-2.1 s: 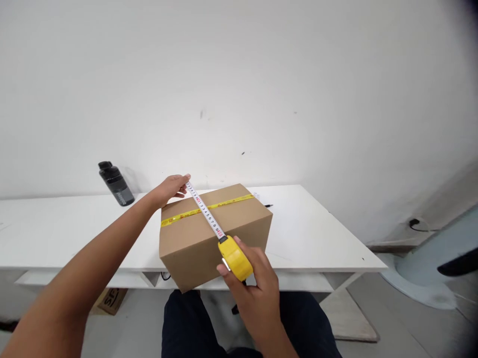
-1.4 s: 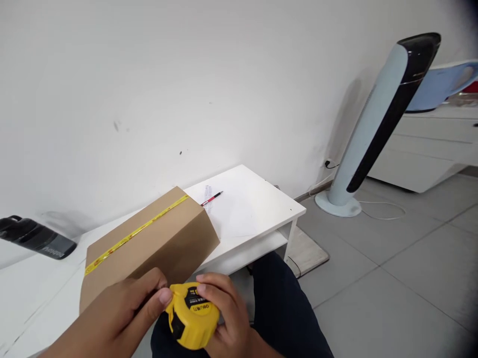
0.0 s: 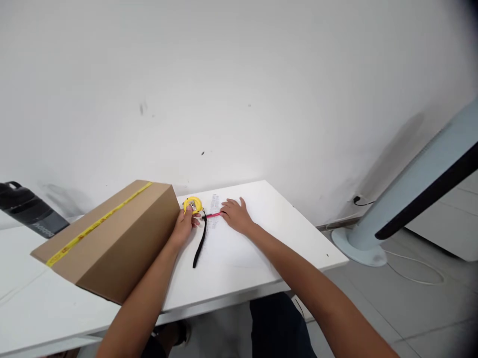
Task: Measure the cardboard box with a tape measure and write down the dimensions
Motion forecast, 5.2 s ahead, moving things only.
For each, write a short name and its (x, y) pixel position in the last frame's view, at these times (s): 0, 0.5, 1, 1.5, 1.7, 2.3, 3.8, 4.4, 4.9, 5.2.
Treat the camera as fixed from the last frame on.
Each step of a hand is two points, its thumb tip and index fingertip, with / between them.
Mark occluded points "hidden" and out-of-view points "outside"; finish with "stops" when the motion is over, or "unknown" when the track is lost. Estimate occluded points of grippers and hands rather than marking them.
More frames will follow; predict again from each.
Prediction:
yellow tape measure: (193, 206) (204, 211) (198, 209) stops
red and black pen: (215, 215) (249, 203) (231, 220) (233, 223) (233, 223) (236, 222) (241, 221) (242, 220) (244, 220) (234, 225)
left hand: (192, 203)/(195, 210) (201, 211)/(203, 215) (199, 215)/(194, 207) stops
right hand: (222, 213)/(220, 216) (236, 198)/(236, 208) (214, 221)/(218, 227) (213, 225)/(218, 231) (213, 224)/(218, 230) (214, 225)/(218, 231) (216, 223)/(222, 230) (217, 222)/(222, 228) (228, 215)/(225, 213) (233, 218)/(225, 211)

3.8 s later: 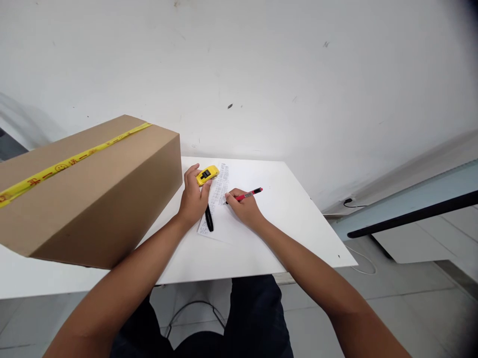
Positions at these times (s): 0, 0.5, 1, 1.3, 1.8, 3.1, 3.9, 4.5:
yellow tape measure: (207, 175) (207, 174) (206, 175) (206, 176) (225, 191) (216, 245) hidden (261, 274)
red and black pen: (244, 196) (244, 195) (244, 195) (232, 198) (226, 187) stops
left hand: (208, 181)/(202, 171) (208, 181)/(202, 171) (206, 181)/(200, 170) (207, 180)/(199, 169) (219, 194)/(214, 181) outside/(69, 308) unknown
right hand: (225, 195)/(231, 204) (226, 194)/(231, 202) (239, 189)/(235, 185) (241, 192)/(232, 182) (221, 198)/(218, 193) (225, 254)/(205, 232) unknown

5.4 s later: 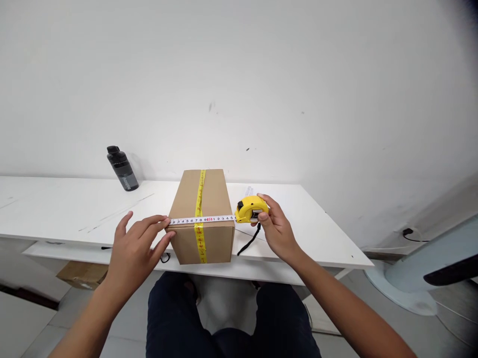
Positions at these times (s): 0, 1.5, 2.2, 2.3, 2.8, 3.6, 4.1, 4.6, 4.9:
brown cardboard box with yellow tape: (202, 216) (202, 205) (177, 220) (186, 221) (204, 213) stops
yellow tape measure: (252, 210) (263, 234) (298, 236) (298, 232) (258, 255) (257, 249) (293, 206) (277, 207) (278, 208)
left hand: (169, 233)/(168, 224) (236, 230)/(229, 212) (131, 231)/(135, 212) (140, 230)/(144, 211) (221, 289)/(221, 272) (188, 241)/(187, 239) (137, 210)/(148, 204) (155, 219)/(158, 200) (160, 216)/(161, 197)
right hand: (259, 211)/(254, 196) (275, 236)/(261, 237) (295, 238)/(294, 235) (295, 233)/(295, 231) (272, 255)/(252, 239) (244, 263)/(259, 223) (291, 208)/(304, 201) (270, 214)/(281, 194) (271, 215)/(283, 195)

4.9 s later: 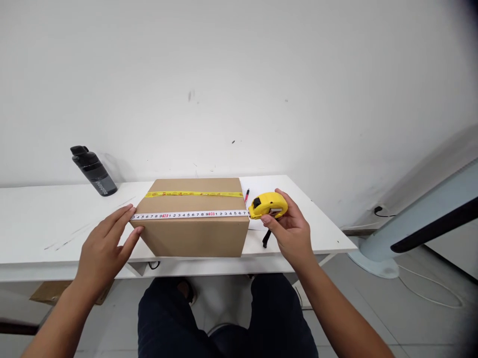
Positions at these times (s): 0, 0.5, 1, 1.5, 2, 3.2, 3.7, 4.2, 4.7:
yellow tape measure: (268, 206) (267, 206) (267, 206) (273, 208) (271, 207) (268, 209) (261, 292) (241, 286) (259, 268)
left hand: (139, 227)/(137, 206) (125, 220)/(128, 210) (129, 211)/(131, 205) (135, 221)/(133, 205) (136, 220)/(134, 206) (135, 221)/(134, 211) (226, 304)/(230, 308) (161, 289)/(156, 270) (137, 274)/(135, 248)
right hand: (261, 215)/(272, 192) (260, 214)/(269, 191) (260, 214)/(268, 191) (266, 216)/(275, 192) (265, 216)/(273, 193) (261, 217)/(270, 195) (259, 307)/(264, 277) (243, 293)/(247, 258) (267, 275)/(254, 236)

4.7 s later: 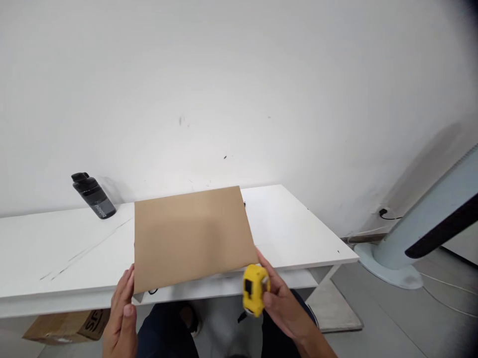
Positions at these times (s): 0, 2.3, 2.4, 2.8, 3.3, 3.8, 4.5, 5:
brown cardboard box with yellow tape: (193, 239) (214, 249) stops
yellow tape measure: (255, 289) (218, 308) (212, 301) (199, 292) (203, 302) (221, 336) (226, 312) (239, 338)
left hand: (131, 303)/(131, 274) (166, 209)/(173, 210) (165, 211)/(174, 210) (181, 214)/(186, 211) (185, 213)/(186, 209) (189, 214)/(186, 219) (178, 199)/(175, 205) (222, 302)/(217, 303)

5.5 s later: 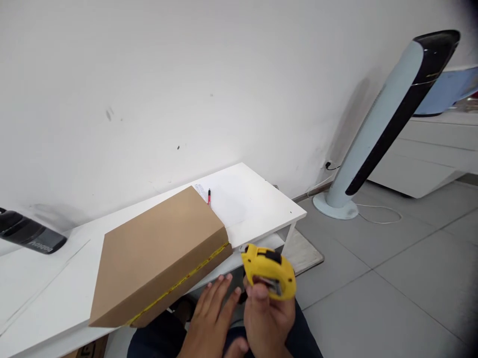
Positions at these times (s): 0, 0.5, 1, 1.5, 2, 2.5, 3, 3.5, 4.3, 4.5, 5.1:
brown cardboard box with yellow tape: (159, 257) (145, 215) (137, 218) stops
yellow tape measure: (269, 271) (248, 242) (211, 236) (191, 216) (187, 210) stops
red and black pen: (209, 198) (209, 198) (209, 198) (209, 198) (216, 188) (217, 200) stops
left hand: (245, 339)/(240, 284) (184, 244)/(174, 232) (202, 222)/(215, 233) (191, 204)/(193, 217) (185, 202)/(188, 212) (182, 200)/(185, 210) stops
right hand: (256, 272)/(258, 262) (245, 244)/(242, 238) (223, 250)/(218, 227) (217, 194)/(208, 196) (212, 198)/(216, 200) (212, 209)/(216, 210) (212, 209)/(216, 210) stops

